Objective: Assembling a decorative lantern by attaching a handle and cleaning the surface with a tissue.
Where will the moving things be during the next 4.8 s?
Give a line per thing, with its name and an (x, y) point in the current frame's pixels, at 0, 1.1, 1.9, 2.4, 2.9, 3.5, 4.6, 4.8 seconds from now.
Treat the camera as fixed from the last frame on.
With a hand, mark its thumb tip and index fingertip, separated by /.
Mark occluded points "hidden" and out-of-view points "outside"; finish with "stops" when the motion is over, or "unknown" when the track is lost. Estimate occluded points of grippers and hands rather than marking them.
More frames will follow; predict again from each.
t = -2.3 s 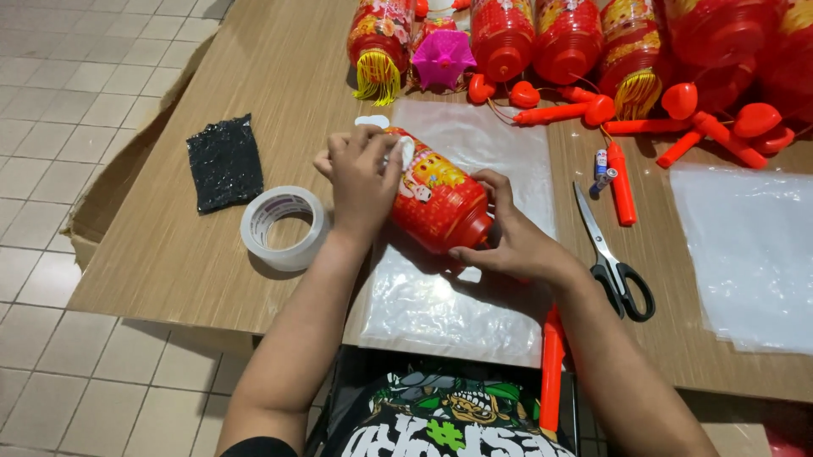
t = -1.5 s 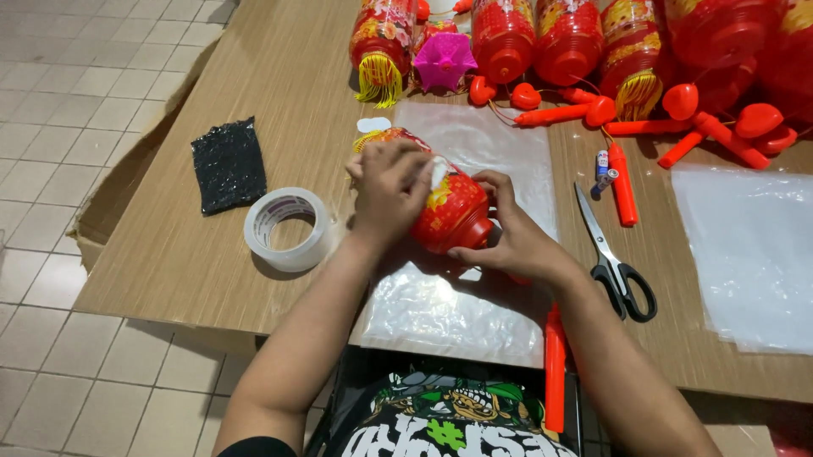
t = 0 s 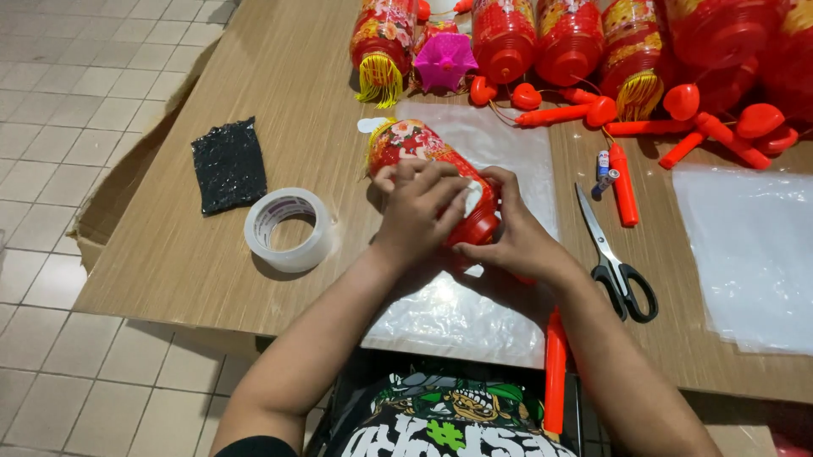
red floral lantern with yellow tassel and handle: (434, 175) (435, 198) (433, 195) (431, 194) (444, 184) (439, 173) (434, 182) (436, 181)
white tissue: (471, 196) (400, 147) (453, 184) (396, 144) (443, 171) (458, 182) (470, 195) (469, 193)
left hand: (465, 191)/(468, 186) (393, 141)/(394, 137) (449, 177)/(450, 172) (388, 144)/(390, 136) (434, 169)/(436, 162) (452, 182)/(455, 174) (462, 192)/(467, 183) (460, 190)/(464, 182)
right hand: (456, 253)/(481, 172) (450, 269)/(468, 179) (452, 262)/(473, 177) (455, 261)/(472, 176) (465, 256)/(476, 171) (462, 252)/(479, 175) (457, 261)/(479, 176) (458, 259)/(474, 177)

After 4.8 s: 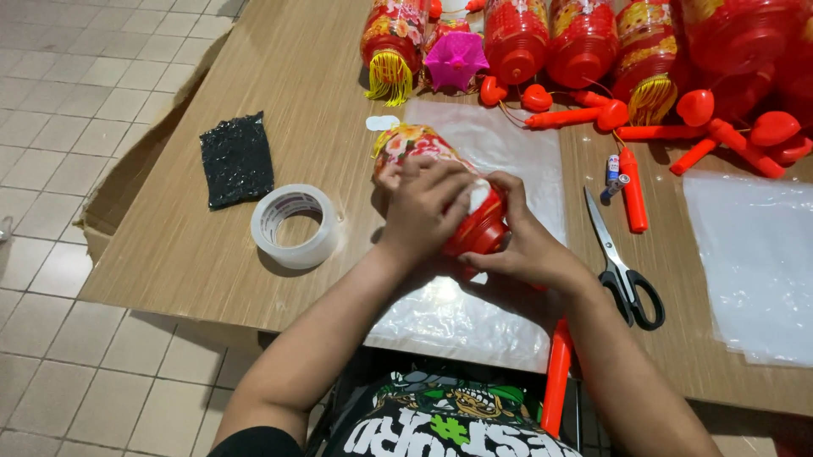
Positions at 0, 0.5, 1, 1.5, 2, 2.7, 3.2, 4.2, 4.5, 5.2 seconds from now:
red floral lantern with yellow tassel and handle: (445, 182) (439, 173) (446, 199) (447, 196) (430, 173) (429, 177) (446, 201) (441, 203) stops
white tissue: (478, 194) (490, 202) (412, 149) (438, 163) (475, 192) (482, 198) (440, 169) (459, 183) (411, 154) (403, 147)
left hand: (469, 191)/(473, 182) (484, 201)/(489, 197) (405, 144)/(409, 139) (429, 159)/(434, 150) (469, 193)/(475, 185) (474, 196)/(479, 191) (430, 167)/(437, 160) (448, 177)/(454, 172) (402, 149)/(406, 147) (394, 148)/(398, 139)

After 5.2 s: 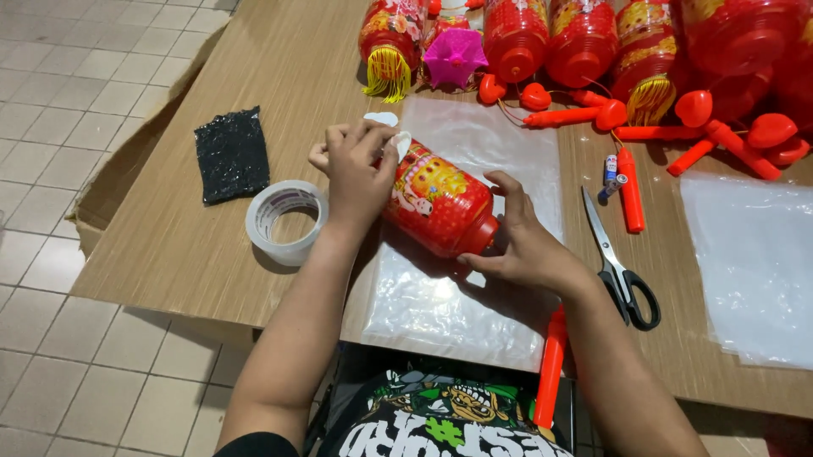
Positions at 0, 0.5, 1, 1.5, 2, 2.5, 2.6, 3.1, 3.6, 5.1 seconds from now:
red floral lantern with yellow tassel and handle: (436, 199) (445, 204) (458, 232) (478, 178) (475, 165) (496, 163) (500, 161) (513, 157) (525, 153) (506, 160)
white tissue: (400, 145) (438, 167) (442, 174) (467, 182) (512, 209) (471, 183) (472, 182) (472, 186) (510, 230) (496, 207)
left hand: (391, 145)/(395, 137) (427, 164)/(431, 157) (436, 168)/(441, 163) (465, 189)/(468, 173) (512, 239)/(519, 221) (472, 201)/(476, 188) (473, 195)/(476, 186) (465, 192)/(474, 178) (518, 280)/(506, 227) (485, 212)/(495, 195)
right hand: (466, 267)/(487, 178) (466, 264)/(482, 179) (473, 221)/(481, 189) (522, 165)/(493, 173) (512, 170)/(477, 184) (537, 154)/(492, 160) (540, 155)/(494, 161) (567, 145)/(515, 160) (585, 152)/(534, 166) (545, 150)/(503, 164)

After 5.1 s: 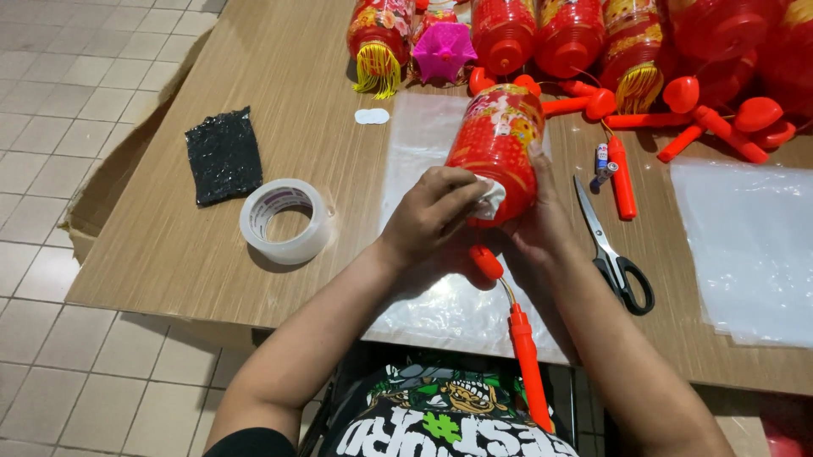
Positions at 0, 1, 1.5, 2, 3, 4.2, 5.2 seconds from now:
red floral lantern with yellow tassel and handle: (497, 150) (515, 142) (514, 146) (523, 142) (483, 144) (480, 153) (476, 152)
white tissue: (488, 197) (481, 193) (492, 204) (492, 212) (412, 164) (430, 159) (440, 164)
left hand: (477, 203)/(486, 185) (482, 204)/(477, 193) (500, 217)/(492, 211) (504, 213)/(477, 214) (409, 163)/(405, 154) (427, 159)/(422, 154) (437, 173)/(437, 157)
right hand: (534, 138)/(494, 155) (574, 135)/(514, 148) (570, 140)/(512, 154) (576, 137)/(521, 146) (506, 173)/(541, 118) (497, 184)/(527, 121) (504, 191)/(522, 123)

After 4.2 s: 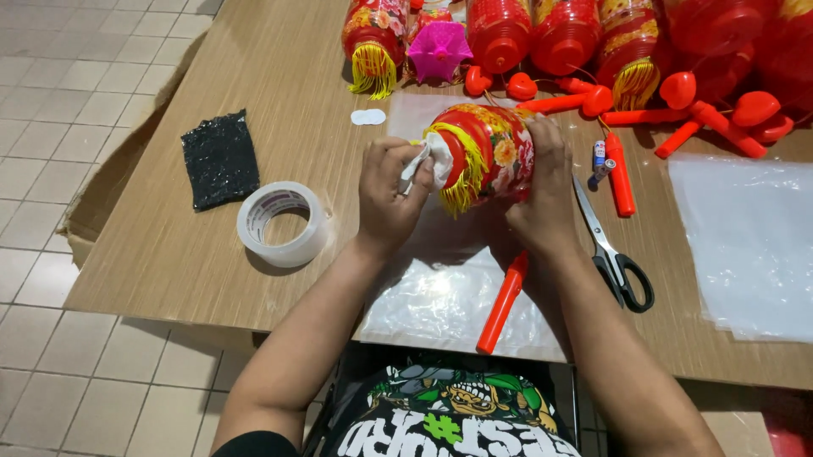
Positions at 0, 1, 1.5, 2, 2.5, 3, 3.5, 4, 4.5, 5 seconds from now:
red floral lantern with yellow tassel and handle: (480, 154) (476, 152) (474, 157) (467, 172) (468, 173) (468, 173) (468, 173) (466, 172) (456, 179) (452, 166)
white tissue: (431, 160) (440, 165) (432, 162) (428, 167) (431, 169) (443, 175) (450, 179) (459, 188) (395, 144) (396, 137)
left hand: (427, 160)/(423, 156) (437, 174)/(437, 158) (431, 169)/(430, 154) (438, 173)/(433, 162) (444, 175)/(437, 166) (448, 185)/(444, 177) (453, 187)/(449, 180) (471, 205)/(465, 196) (404, 143)/(411, 141) (397, 135)/(405, 129)
right hand: (498, 184)/(527, 120) (505, 191)/(522, 123) (502, 200)/(516, 128) (495, 213)/(495, 136) (496, 213)/(494, 138) (492, 209)/(492, 138) (488, 210)/(493, 138) (485, 211)/(485, 142) (486, 217)/(481, 144) (480, 217)/(498, 137)

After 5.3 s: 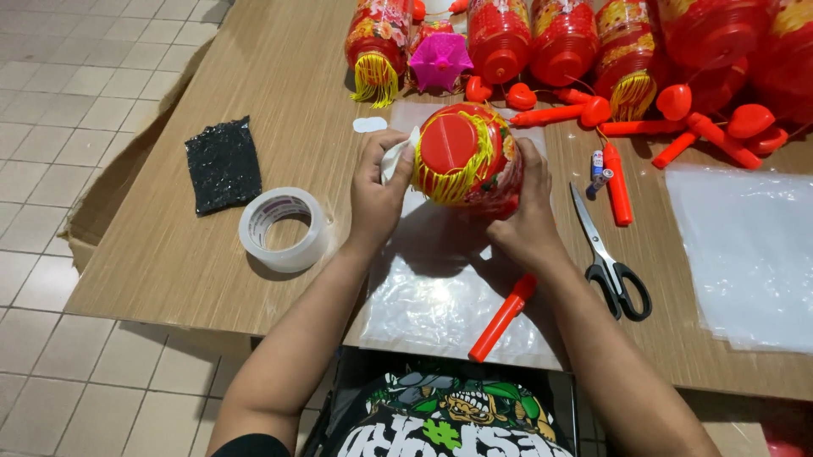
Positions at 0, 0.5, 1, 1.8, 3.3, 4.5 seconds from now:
red floral lantern with yellow tassel and handle: (467, 157) (473, 155) (464, 167) (470, 155) (468, 159) (490, 138)
white tissue: (399, 155) (451, 201) (446, 185) (397, 165) (448, 185) (448, 185)
left hand: (407, 148)/(408, 139) (451, 203)/(460, 183) (451, 193)/(448, 172) (406, 158)/(407, 152) (444, 196)/(455, 179) (458, 188)/(452, 181)
right hand: (479, 219)/(517, 137) (461, 212)/(520, 137) (486, 220)/(501, 145) (486, 214)/(521, 132) (478, 216)/(506, 140) (480, 211)/(535, 127)

